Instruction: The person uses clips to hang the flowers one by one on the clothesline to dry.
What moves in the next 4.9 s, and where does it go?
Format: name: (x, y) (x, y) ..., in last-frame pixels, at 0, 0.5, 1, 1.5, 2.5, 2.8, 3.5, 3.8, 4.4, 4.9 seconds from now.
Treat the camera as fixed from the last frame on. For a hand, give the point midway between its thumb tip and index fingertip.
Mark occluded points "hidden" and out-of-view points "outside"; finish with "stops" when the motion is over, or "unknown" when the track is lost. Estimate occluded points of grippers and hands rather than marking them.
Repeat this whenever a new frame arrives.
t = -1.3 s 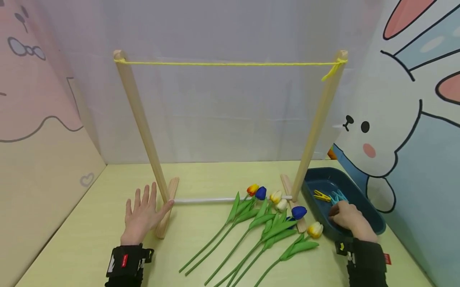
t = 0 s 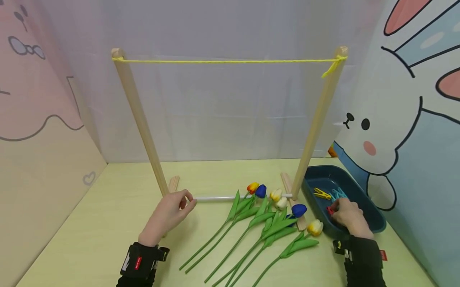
orange-red tulip: (224, 223) (224, 223) (224, 223) (225, 224) (222, 220) (219, 217) (210, 200) (205, 188) (198, 170) (193, 169)
red clothespin: (331, 210) (328, 195) (327, 188) (326, 186) (326, 182) (328, 183) (329, 182) (331, 180) stops
left hand: (193, 203) (209, 229) (211, 239) (211, 243) (205, 237) (202, 232) (194, 213) (191, 204) (183, 192) (174, 181)
right hand: (333, 213) (333, 199) (332, 192) (331, 188) (332, 180) (334, 178) (334, 172) (338, 171) stops

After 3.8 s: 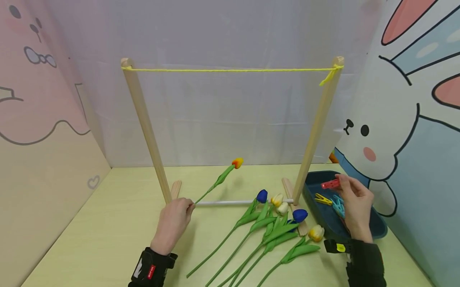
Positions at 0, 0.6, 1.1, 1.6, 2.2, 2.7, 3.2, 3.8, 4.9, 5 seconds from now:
orange-red tulip: (207, 192) (200, 174) (196, 172) (180, 163) (165, 175) (161, 176) (160, 171) (158, 159) (165, 137) (166, 134)
red clothespin: (331, 184) (331, 183) (330, 183) (333, 183) (334, 182) (329, 178) (323, 170) (316, 163) (281, 128) (274, 124)
left hand: (193, 207) (186, 195) (177, 185) (155, 176) (143, 176) (141, 174) (141, 164) (146, 149) (161, 124) (162, 122)
right hand: (338, 175) (340, 174) (339, 174) (343, 174) (343, 172) (337, 169) (331, 161) (323, 154) (285, 120) (277, 116)

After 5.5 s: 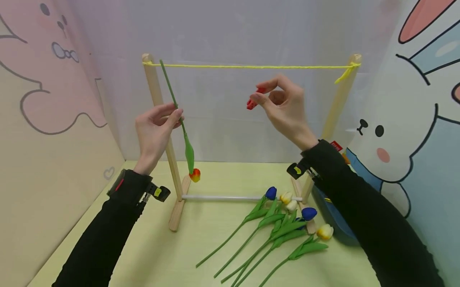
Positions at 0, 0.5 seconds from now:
red clothespin: (255, 99) (222, 71)
right hand: (254, 94) (217, 62)

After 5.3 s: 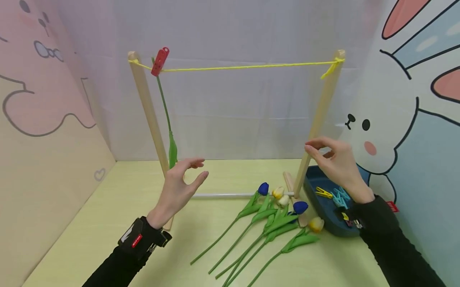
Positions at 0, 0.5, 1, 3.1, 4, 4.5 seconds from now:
light blue clothespin: (343, 194) (343, 194) (343, 194) (335, 193) (334, 184) (334, 177)
left hand: (205, 168) (207, 181) (216, 198) (231, 233) stops
right hand: (307, 148) (334, 165) (340, 188) (338, 203) (331, 191) (327, 175)

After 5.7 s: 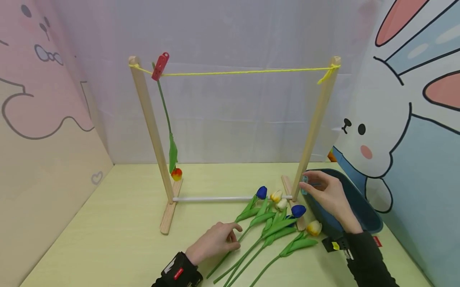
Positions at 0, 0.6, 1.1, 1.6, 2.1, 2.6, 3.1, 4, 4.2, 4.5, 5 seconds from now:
white-yellow tulip: (248, 229) (248, 229) (245, 224) (235, 223) (229, 207) (222, 190) (214, 178) (200, 172) (200, 173) (191, 170) (188, 173)
light blue clothespin: (304, 184) (301, 184) (302, 183) (301, 184) (297, 181) (293, 173) stops
left hand: (241, 240) (239, 239) (236, 237) (229, 229) (216, 214) (207, 196) (200, 188) (183, 178) (182, 177) (176, 173) (172, 171)
right hand: (301, 180) (298, 182) (299, 181) (298, 184) (294, 181) (294, 168) (296, 169) stops

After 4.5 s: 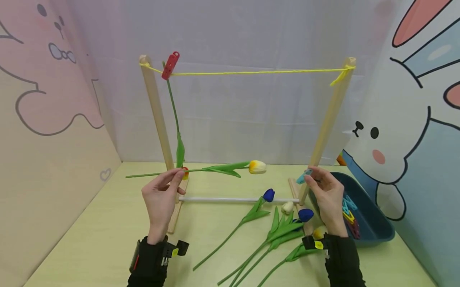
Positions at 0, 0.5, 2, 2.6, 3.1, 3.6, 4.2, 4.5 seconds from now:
white-yellow tulip: (198, 170) (194, 172) (196, 148) (197, 135) (197, 128) (196, 124) stops
light blue clothespin: (303, 177) (302, 177) (277, 138) (268, 119) (254, 102) (243, 88) (219, 71) (210, 67)
left hand: (182, 172) (179, 171) (193, 141) (195, 128) (196, 121) (195, 117) stops
right hand: (306, 173) (305, 173) (280, 136) (268, 118) (254, 100) (243, 83) (221, 61) (212, 52)

